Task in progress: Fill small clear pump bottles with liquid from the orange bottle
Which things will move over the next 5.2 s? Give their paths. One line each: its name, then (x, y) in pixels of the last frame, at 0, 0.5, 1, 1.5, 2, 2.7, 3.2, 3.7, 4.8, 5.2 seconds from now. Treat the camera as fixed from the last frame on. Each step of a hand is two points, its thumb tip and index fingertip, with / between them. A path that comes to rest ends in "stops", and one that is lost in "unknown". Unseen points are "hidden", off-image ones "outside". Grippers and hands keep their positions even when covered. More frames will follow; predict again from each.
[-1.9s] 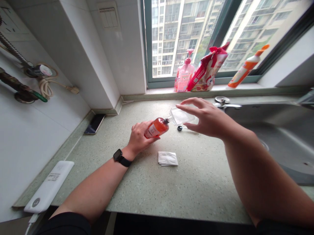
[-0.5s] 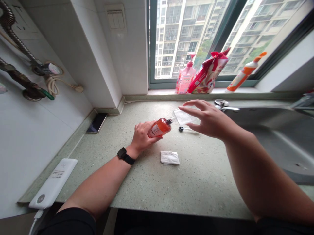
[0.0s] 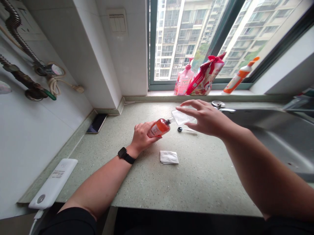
right hand: (185, 121)/(174, 110) (185, 121)/(175, 110) (184, 120)/(174, 108) (185, 120)/(173, 108) (184, 120)/(172, 107) (185, 119)/(172, 107) (185, 119)/(171, 107) (184, 118)/(170, 107) stops

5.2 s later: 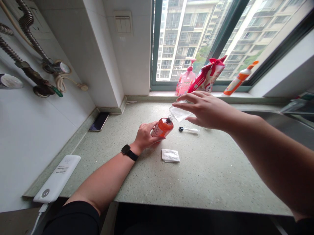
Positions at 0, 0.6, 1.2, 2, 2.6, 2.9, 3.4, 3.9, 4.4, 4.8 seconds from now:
small clear square bottle: (180, 113) (179, 113) (176, 112) (174, 112) (170, 112) (168, 113) (165, 114) (162, 114) stops
right hand: (184, 116)/(171, 106) (183, 116)/(170, 106) (183, 115)/(168, 106) (181, 110)/(164, 107) (177, 109)/(162, 108) (174, 109)/(161, 109) (170, 109)/(158, 110) (166, 110)/(155, 111) stops

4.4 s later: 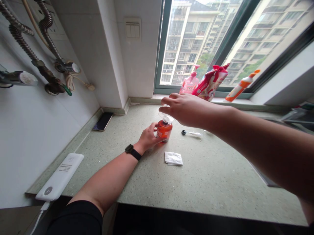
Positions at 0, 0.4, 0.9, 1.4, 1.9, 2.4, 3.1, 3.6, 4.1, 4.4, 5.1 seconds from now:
orange bottle: (164, 131) (165, 130) (164, 129) (165, 129) (159, 124) (156, 122) (158, 126) (161, 128) (160, 127) (156, 125) (157, 124)
small clear square bottle: (166, 117) (167, 117) (176, 117) (187, 122) (180, 127) (172, 130) stops
white pump head with tube: (195, 134) (195, 134) (195, 134) (195, 134) (195, 134) (196, 134) (198, 134) (203, 123) (203, 126) (199, 125) (180, 119)
left hand: (168, 138)/(161, 126) (167, 138)/(161, 126) (168, 139)/(161, 125) (168, 139)/(162, 124) (163, 131)/(155, 121) (159, 128)/(151, 119) (162, 133)/(155, 121) (163, 136)/(158, 121) (162, 135)/(156, 122) (159, 133)/(152, 122) (161, 131)/(151, 116)
right hand: (170, 114)/(161, 113) (171, 114)/(161, 113) (182, 119)/(169, 110) (188, 128)/(187, 112) (181, 133)/(186, 123) (174, 136)/(176, 126) (194, 138)/(194, 131) (198, 129)/(199, 126) (199, 128)/(198, 126) (194, 128)/(195, 124) (179, 123)/(177, 120)

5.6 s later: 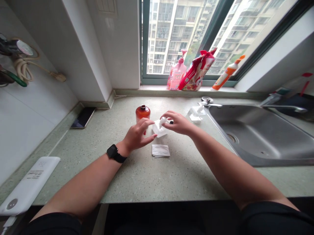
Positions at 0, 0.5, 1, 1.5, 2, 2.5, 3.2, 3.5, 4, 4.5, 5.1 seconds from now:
white pump head with tube: (163, 121) (161, 125) (161, 127) (162, 128) (162, 127) (161, 128) (162, 129) (161, 128) (161, 129) (162, 129) (166, 129)
left hand: (156, 135)/(155, 125) (161, 139)/(156, 123) (158, 140)/(156, 126) (157, 141)/(156, 127) (157, 140)/(156, 126) (157, 141)/(156, 126) (157, 141)/(156, 121) (157, 141)/(156, 122) (157, 141)/(156, 121) (157, 141)/(157, 122) (163, 141)/(158, 120)
right hand: (162, 125)/(160, 122) (159, 128)/(158, 124) (162, 129)/(158, 126) (162, 131)/(158, 128) (159, 131)/(160, 127) (169, 129)/(165, 128) (168, 130)/(161, 128) (168, 129)/(160, 124) (166, 130)/(159, 128) (161, 131)/(157, 127) (164, 132)/(164, 125)

